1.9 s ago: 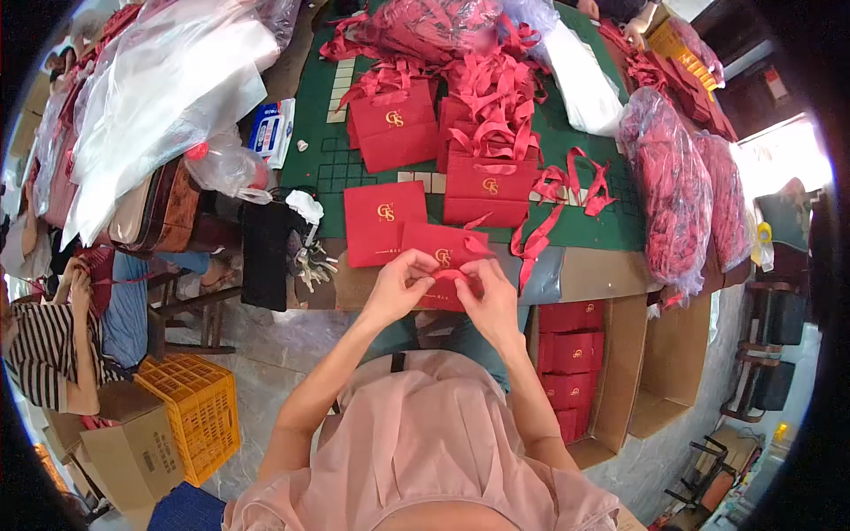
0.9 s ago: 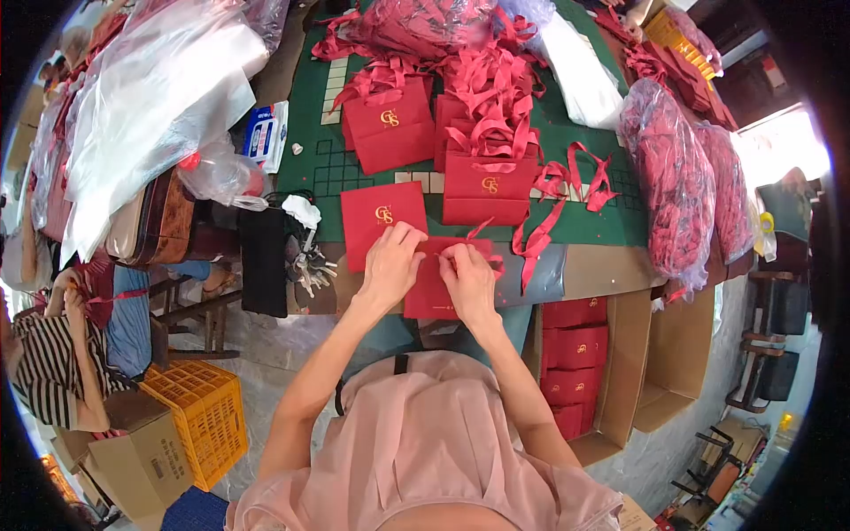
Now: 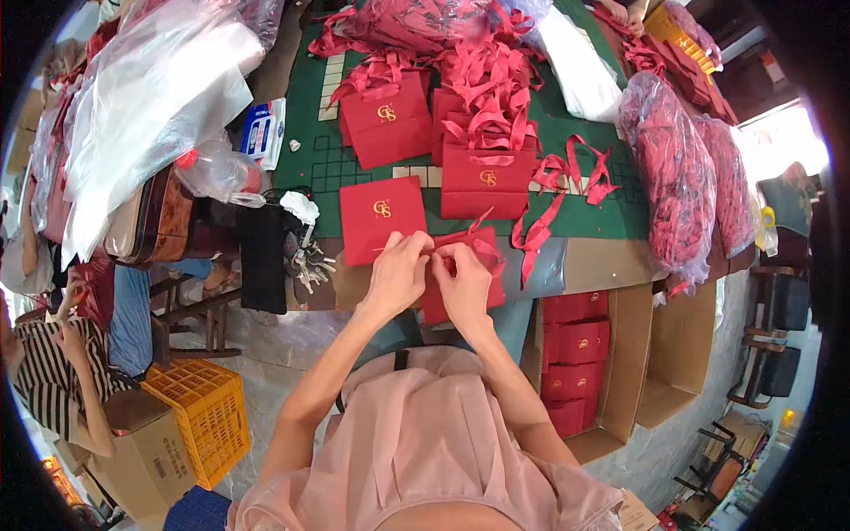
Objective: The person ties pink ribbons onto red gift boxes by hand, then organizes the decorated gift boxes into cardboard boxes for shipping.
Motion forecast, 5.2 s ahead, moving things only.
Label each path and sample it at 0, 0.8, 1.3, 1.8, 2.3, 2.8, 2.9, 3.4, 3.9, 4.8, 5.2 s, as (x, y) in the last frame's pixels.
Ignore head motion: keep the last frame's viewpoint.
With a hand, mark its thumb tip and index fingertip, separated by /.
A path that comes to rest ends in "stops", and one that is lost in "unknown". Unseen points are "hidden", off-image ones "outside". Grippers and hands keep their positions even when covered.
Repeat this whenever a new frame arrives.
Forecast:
red paper gift bag with gold logo: (460, 279) (444, 296) (437, 297) (431, 301) (433, 303) (438, 300) (441, 300) (445, 279) (364, 258) (420, 268) (421, 267)
pink ribbon: (481, 247) (471, 278) (465, 297) (446, 293) (447, 299) (450, 299) (453, 300) (474, 272) (409, 229) (414, 202) (414, 200)
pink ribbon: (525, 247) (525, 247) (525, 247) (525, 247) (525, 247) (525, 247) (525, 247) (525, 247) (535, 236) (479, 262) (449, 273)
left hand: (422, 258)/(426, 248) (433, 277)/(431, 264) (427, 269)/(428, 264) (416, 261)/(413, 252) (427, 250)/(423, 243) (432, 253)/(426, 241) (437, 259)/(427, 244) (430, 298)/(426, 269) (339, 281)/(323, 251) (440, 261)/(443, 260) (438, 260)/(442, 259)
right hand: (438, 258)/(445, 253) (450, 257)/(452, 257) (438, 258)/(438, 257) (467, 234)/(471, 234) (455, 243)/(466, 243) (442, 255)/(446, 251) (445, 257)/(448, 256) (496, 230)/(490, 233) (525, 243)/(526, 239) (450, 288)/(452, 279) (456, 276)/(460, 266)

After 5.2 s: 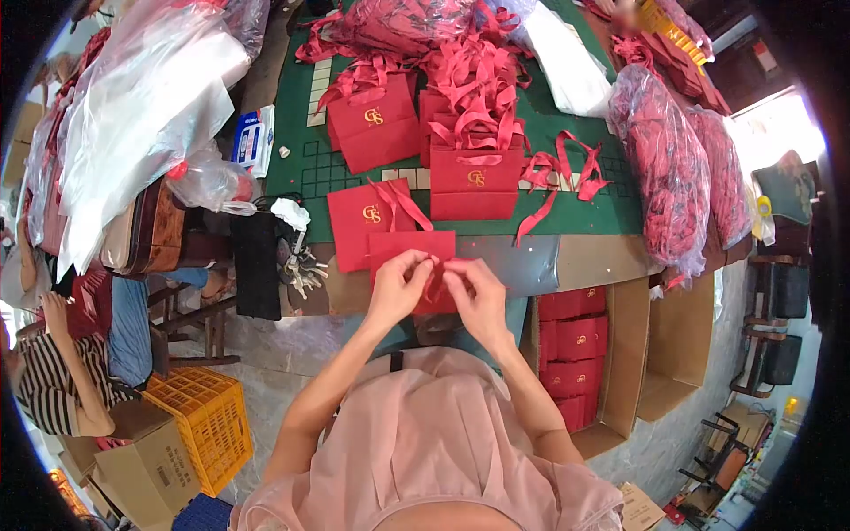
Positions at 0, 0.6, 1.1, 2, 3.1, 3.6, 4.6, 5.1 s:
red paper gift bag with gold logo: (412, 269) (417, 274) (421, 280) (417, 288) (409, 281) (416, 278) stops
pink ribbon: (402, 203) (403, 206) (407, 216) (401, 224) (399, 220) (399, 217) (407, 219) (407, 220)
pink ribbon: (438, 275) (448, 285) (442, 289) (443, 294) (433, 270) (438, 255) (442, 245) (441, 248)
left hand: (428, 262)/(432, 260) (418, 257)/(416, 227) (417, 261)/(424, 249) (416, 267)/(416, 257) (421, 258)/(414, 251) (430, 255)/(426, 242) (408, 280)/(411, 270) (395, 253)/(392, 232)
right hand: (446, 277)/(450, 268) (448, 259)/(450, 252) (436, 258)/(442, 256) (431, 264)/(437, 261) (451, 282)/(455, 277) (445, 257)/(443, 263) (423, 281)/(424, 267) (418, 263)/(426, 258)

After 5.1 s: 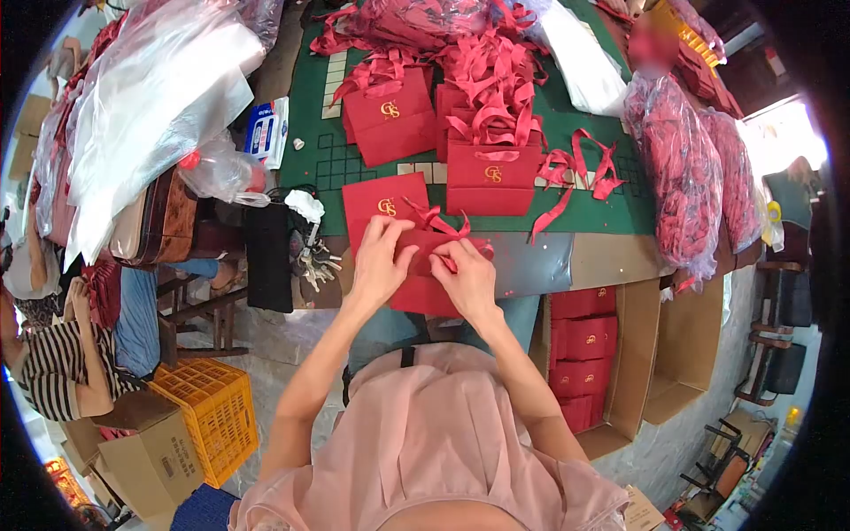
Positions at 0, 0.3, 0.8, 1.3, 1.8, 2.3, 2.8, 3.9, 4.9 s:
red paper gift bag with gold logo: (433, 272) (434, 274) (436, 281) (448, 282) (450, 284) (447, 283) (450, 284) (444, 299) (446, 294)
pink ribbon: (424, 214) (424, 214) (423, 222) (424, 225) (422, 227) (420, 229) (422, 232) (433, 236) (442, 220)
pink ribbon: (458, 243) (458, 243) (460, 243) (462, 241) (457, 242) (454, 243) (453, 241) (455, 289) (462, 296)
left hand: (411, 248)/(408, 226) (414, 251)/(413, 231) (413, 253)/(413, 246) (416, 255)/(415, 251) (416, 258)/(417, 253) (414, 257)/(415, 251) (427, 262)/(422, 254) (431, 269)/(423, 265) (451, 246)/(448, 244)
right hand: (433, 258)/(441, 253) (432, 254)/(443, 253) (424, 261)/(434, 259) (428, 264)/(439, 265) (432, 266)/(444, 266) (430, 264)/(440, 265) (437, 273)/(438, 261) (466, 235)/(468, 232) (461, 239)/(461, 233)

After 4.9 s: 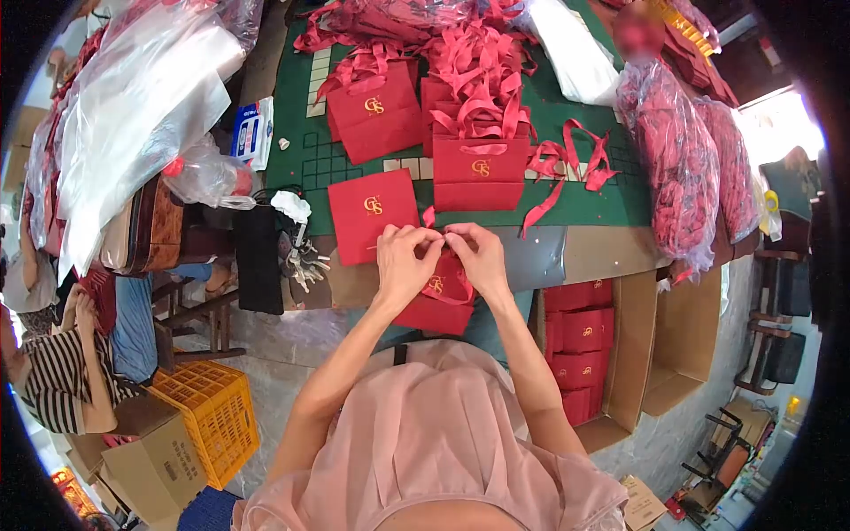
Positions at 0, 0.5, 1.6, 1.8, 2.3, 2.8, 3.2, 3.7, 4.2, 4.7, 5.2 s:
red paper gift bag with gold logo: (436, 292) (440, 286) (354, 152) (356, 117) (368, 131) stops
red paper gift bag with gold logo: (373, 216) (373, 216) (373, 216) (373, 216) (398, 241) (415, 264) (419, 272) (424, 274) (429, 272) stops
pink ribbon: (429, 216) (455, 224) hidden hidden hidden hidden hidden hidden hidden hidden hidden
pink ribbon: (452, 293) (449, 280) (354, 102) (351, 76) (358, 98) stops
pink ribbon: (543, 206) (543, 206) (543, 206) (543, 206) (543, 206) (549, 202) (532, 207) (523, 205) (514, 223) stops
left hand: (439, 243)/(436, 241) (413, 267)/(399, 234) (325, 174)/(318, 152) (336, 139)/(329, 122) (354, 178)/(323, 158) (403, 248)/(390, 221) (421, 260)/(401, 229) (428, 261)/(415, 234) (433, 260)/(435, 235) (432, 255)/(441, 242) (433, 257)/(439, 243)
right hand: (450, 235)/(450, 229) (476, 232)/(472, 231) (465, 249)/(465, 241) (439, 256)/(439, 236) (442, 282)/(433, 261) (529, 233)/(526, 221) (490, 251)/(492, 244) (459, 222)/(458, 215) (449, 253)/(456, 251) stops

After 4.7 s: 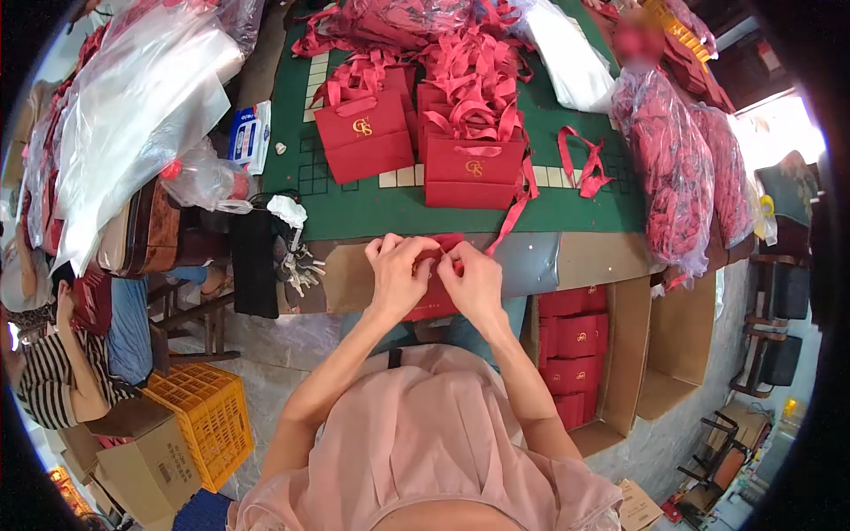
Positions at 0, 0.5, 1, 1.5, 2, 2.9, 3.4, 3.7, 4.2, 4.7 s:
pink ribbon: (507, 226) (510, 227) (513, 229) (470, 283) (457, 258) (463, 269) (460, 245) stops
left hand: (426, 261)/(435, 248) (427, 262)/(434, 249) (431, 259)/(435, 251) (445, 269)/(449, 264) (439, 258)/(431, 250) (443, 300)/(445, 301) (431, 275)/(431, 272) (427, 265)/(428, 265) (404, 250)/(406, 226) (404, 247)/(406, 243)
right hand: (445, 259)/(450, 261) (444, 259)/(451, 259) (448, 258)/(455, 255) (454, 255)/(455, 256) (477, 266)/(480, 258) (480, 230)/(484, 229) (448, 282)/(448, 266) (435, 279)/(437, 264) (422, 250)/(429, 248) (416, 256)/(424, 257)

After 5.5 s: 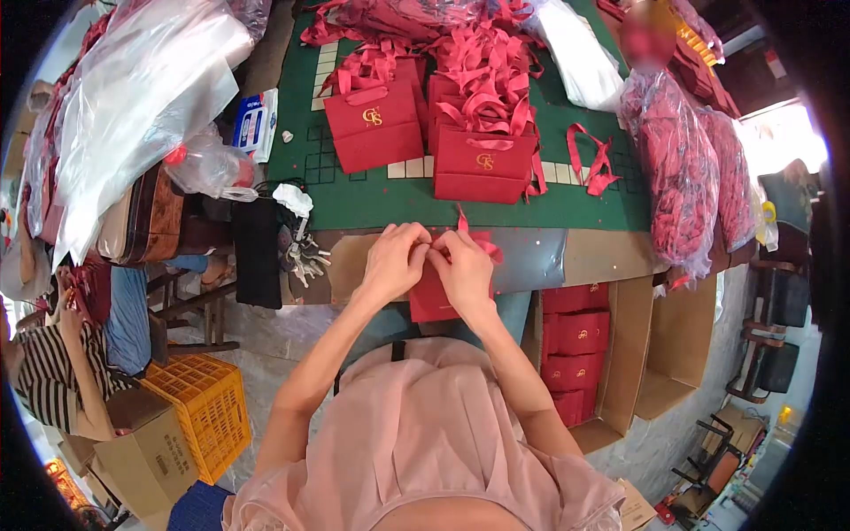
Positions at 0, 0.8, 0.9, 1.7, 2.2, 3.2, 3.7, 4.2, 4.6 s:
red paper gift bag with gold logo: (449, 277) (445, 286) (447, 289) (446, 285) (456, 258) (403, 254) (431, 265) stops
pink ribbon: (482, 244) (463, 282) (455, 270) (464, 243) (479, 253) (417, 196) stops
pink ribbon: (537, 177) (537, 177) (537, 177) (537, 177) (537, 177) (538, 178) (511, 215) (506, 223) (512, 224)
left hand: (423, 248)/(422, 242) (438, 260)/(441, 255) (438, 260)/(440, 254) (446, 232)/(440, 230) (432, 251)/(412, 221) (405, 286)/(416, 248) (470, 287)/(479, 251) (460, 266)/(460, 237) (441, 253)/(436, 227)
right hand: (432, 255)/(439, 247) (446, 245)/(443, 246) (450, 221)/(450, 220) (463, 222)/(466, 220) (506, 212)/(501, 215) (529, 203)/(537, 202) (485, 278)/(488, 271) (489, 260)/(492, 255) (460, 245)/(461, 237)

